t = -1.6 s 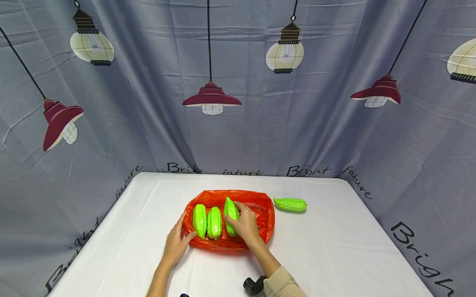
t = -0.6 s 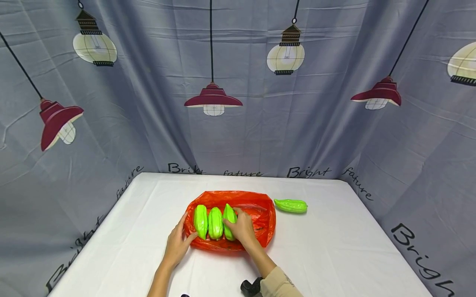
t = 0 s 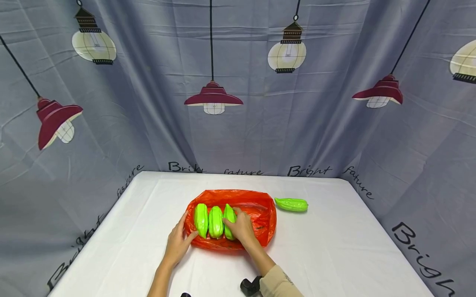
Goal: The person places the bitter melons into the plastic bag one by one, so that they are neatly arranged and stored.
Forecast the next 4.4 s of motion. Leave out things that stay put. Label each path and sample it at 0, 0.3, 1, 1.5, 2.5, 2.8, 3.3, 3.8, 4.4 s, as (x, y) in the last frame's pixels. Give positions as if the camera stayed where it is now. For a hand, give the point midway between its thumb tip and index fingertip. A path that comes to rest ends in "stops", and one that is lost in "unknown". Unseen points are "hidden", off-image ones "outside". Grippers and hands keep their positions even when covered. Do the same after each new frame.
right hand: (232, 215) (232, 214) (234, 214) (241, 210) (288, 189) (292, 192) (292, 195) (292, 202) (293, 205)

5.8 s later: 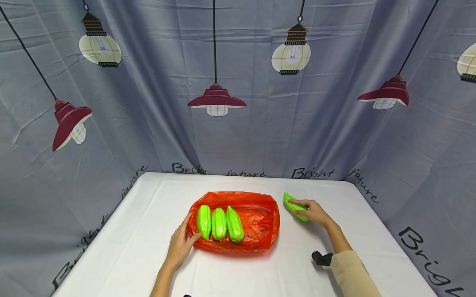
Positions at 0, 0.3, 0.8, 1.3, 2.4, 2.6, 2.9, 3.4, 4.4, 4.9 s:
green bitter melon: (297, 207) (297, 206) (293, 196) (281, 194) (252, 211) (251, 212) (250, 214) (249, 216) (248, 221) (248, 223)
right hand: (297, 207) (297, 205) (295, 195) (283, 196) (253, 216) (251, 217) (250, 218) (249, 220) (248, 222) (247, 224)

